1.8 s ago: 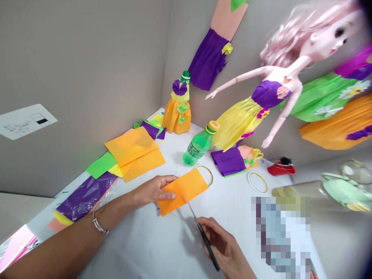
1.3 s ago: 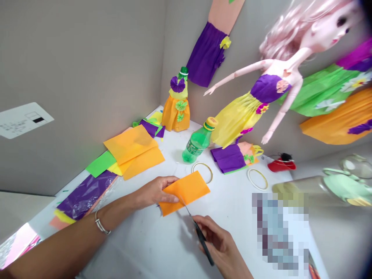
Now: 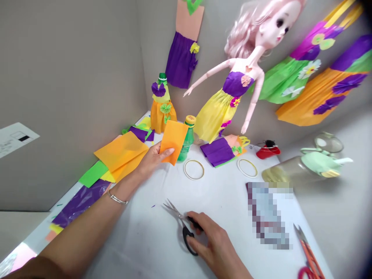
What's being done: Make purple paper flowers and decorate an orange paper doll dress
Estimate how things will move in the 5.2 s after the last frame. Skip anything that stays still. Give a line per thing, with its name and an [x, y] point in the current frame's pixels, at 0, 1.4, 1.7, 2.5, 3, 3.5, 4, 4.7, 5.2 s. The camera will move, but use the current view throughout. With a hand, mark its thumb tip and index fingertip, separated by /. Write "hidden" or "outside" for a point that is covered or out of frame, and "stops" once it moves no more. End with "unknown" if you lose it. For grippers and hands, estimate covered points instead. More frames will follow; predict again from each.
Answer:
small folded orange paper: [174, 142] [176, 164] [183, 190] [179, 189] [189, 196] [191, 207] [191, 219] [192, 219] [193, 217]
black-handled scissors: [184, 226] [205, 223] [205, 226] [211, 231] [211, 238] stops
left hand: [175, 149]/[176, 145] [175, 171]/[179, 163] [181, 197]/[185, 186] [179, 187]/[185, 184] [189, 196]/[194, 195] [189, 201]/[189, 201] [185, 200]/[188, 205] [185, 201]/[184, 213] [186, 203]/[190, 200]
right hand: [192, 238]/[186, 218] [206, 240]/[196, 214] [204, 241]/[196, 215] [222, 242]/[206, 221] [204, 218]/[201, 202] [198, 203]/[196, 203] [202, 205]/[198, 202] [203, 206]/[198, 210] [204, 206]/[197, 209]

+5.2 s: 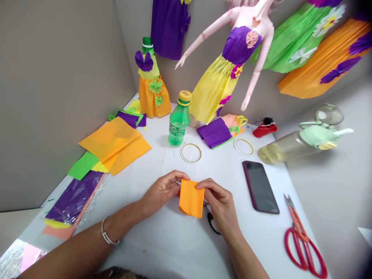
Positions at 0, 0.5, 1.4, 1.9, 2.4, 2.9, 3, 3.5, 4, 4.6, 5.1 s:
small folded orange paper: [192, 198] [192, 201] [187, 199] [188, 196] [191, 199] [195, 189] [193, 188] [194, 198] [192, 195] [174, 165] [170, 160]
black-handled scissors: [210, 215] [210, 215] [210, 215] [210, 215] [210, 215] [210, 215] [210, 215] [210, 215] [210, 215] [210, 208] [206, 197]
left hand: [184, 186]/[189, 183] [184, 182]/[187, 188] [187, 191]/[183, 188] [186, 188]/[181, 195] [186, 186]/[184, 189] [185, 188]/[180, 188] [184, 186]/[178, 186] [185, 189]/[182, 184] [189, 191]/[186, 190] [169, 166]/[173, 164] [164, 163]/[168, 160]
right hand: [203, 188]/[196, 191] [201, 188]/[196, 192] [198, 187]/[194, 192] [197, 190]/[196, 182] [198, 187]/[197, 193] [205, 181]/[203, 187] [204, 182]/[201, 187] [201, 183]/[199, 189] [201, 184]/[199, 193] [224, 220]/[209, 201] [226, 209]/[194, 195]

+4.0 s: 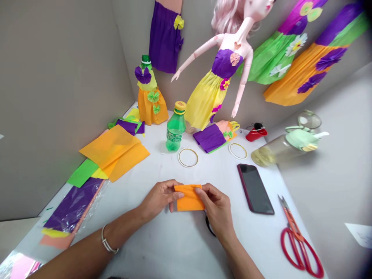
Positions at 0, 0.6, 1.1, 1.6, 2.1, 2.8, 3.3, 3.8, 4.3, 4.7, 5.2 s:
small folded orange paper: [189, 198] [172, 169] [168, 165] [169, 167] [172, 168] [174, 170] [173, 170] [174, 173] [175, 174] [175, 175] [177, 177]
black-handled scissors: [208, 221] [208, 211] [202, 197] [199, 196] [203, 195] [203, 197] [202, 198] stops
left hand: [186, 194]/[184, 194] [167, 171]/[171, 169] [163, 168]/[167, 165] [165, 169]/[168, 166] [169, 170]/[168, 166] [172, 171]/[171, 170] [172, 170]/[169, 169] [176, 177]/[170, 172] [177, 177]/[170, 174] [176, 178]/[169, 173] [178, 180]/[172, 176]
right hand: [198, 186]/[196, 196] [221, 222]/[207, 204] [220, 208]/[191, 197] [212, 203]/[188, 196] [216, 203]/[190, 194] [215, 202]/[189, 195] [212, 200]/[190, 197] [214, 203]/[190, 200] [214, 200]/[192, 199] [214, 202]/[193, 201] [217, 202]/[192, 201]

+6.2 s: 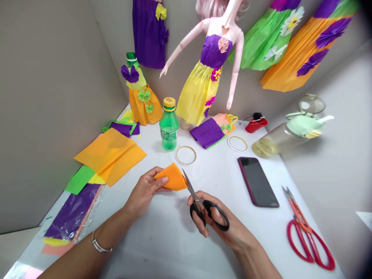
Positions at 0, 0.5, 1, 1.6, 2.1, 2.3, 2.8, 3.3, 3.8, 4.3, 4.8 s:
small folded orange paper: [171, 177] [172, 180] [171, 179] [171, 179] [171, 181] [172, 182] [173, 182] [172, 183] [166, 179] [174, 191] [182, 182]
black-handled scissors: [199, 201] [199, 204] [199, 202] [204, 202] [200, 204] [200, 203] [201, 201] [204, 204] [202, 192] [196, 186] [206, 181]
left hand: [170, 177]/[169, 176] [171, 179]/[171, 180] [170, 178]/[169, 179] [170, 177]/[168, 179] [169, 180]/[169, 180] [171, 181]/[169, 182] [172, 181]/[170, 183] [170, 181]/[167, 184] [162, 180]/[167, 176] [167, 193]/[174, 188] [175, 187]/[183, 183]
right hand: [214, 209]/[188, 205] [214, 212]/[188, 206] [215, 209]/[190, 205] [212, 203]/[194, 204] [217, 212]/[190, 207] [217, 212]/[190, 208] [214, 206]/[191, 205] [213, 207]/[193, 207] [198, 198]/[194, 187] [184, 189]/[186, 182] [190, 187]/[196, 172]

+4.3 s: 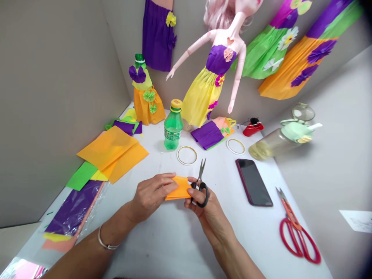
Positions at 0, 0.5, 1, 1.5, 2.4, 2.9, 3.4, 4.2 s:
small folded orange paper: [178, 188] [186, 180] [167, 160] [170, 163] stops
black-handled scissors: [199, 184] [208, 179] [194, 199] [194, 200] [195, 199] [197, 201] [193, 205] [192, 204]
left hand: [171, 190]/[178, 185] [179, 184]/[186, 181] [164, 167]/[163, 168] [167, 169]/[167, 171] [168, 171]/[170, 172] [169, 172]/[172, 173] [169, 172]/[171, 173] [167, 171]/[169, 172]
right hand: [188, 186]/[189, 180] [193, 184]/[199, 171] [210, 206]/[180, 207] [210, 208]/[179, 207] [213, 208]/[180, 207] [216, 214]/[180, 210] [210, 224]/[178, 213] [203, 226]/[180, 211]

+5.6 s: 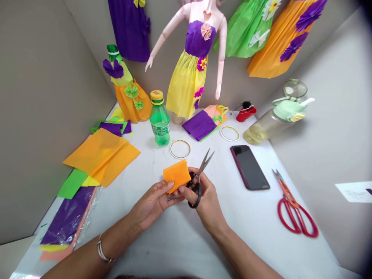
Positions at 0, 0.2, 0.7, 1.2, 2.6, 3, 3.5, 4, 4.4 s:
small folded orange paper: [177, 176] [177, 176] [181, 177] [178, 178] [170, 164] [170, 164] [173, 166] stops
black-handled scissors: [198, 175] [199, 175] [201, 175] [199, 175] [190, 199] [190, 198] [194, 196] [193, 200] [192, 199]
left hand: [173, 182]/[178, 186] [174, 182]/[179, 184] [171, 186]/[172, 184] [170, 184]/[171, 186] [162, 173]/[162, 173] [162, 177]/[164, 176] [164, 182]/[165, 180] [164, 180]/[163, 178] [162, 179]/[162, 178]
right hand: [179, 188]/[184, 172] [181, 186]/[186, 171] [184, 188]/[189, 171] [183, 186]/[188, 172] [202, 199]/[174, 207] [201, 197]/[175, 207] [208, 196]/[176, 205] [208, 209]/[177, 212] [206, 208]/[176, 212]

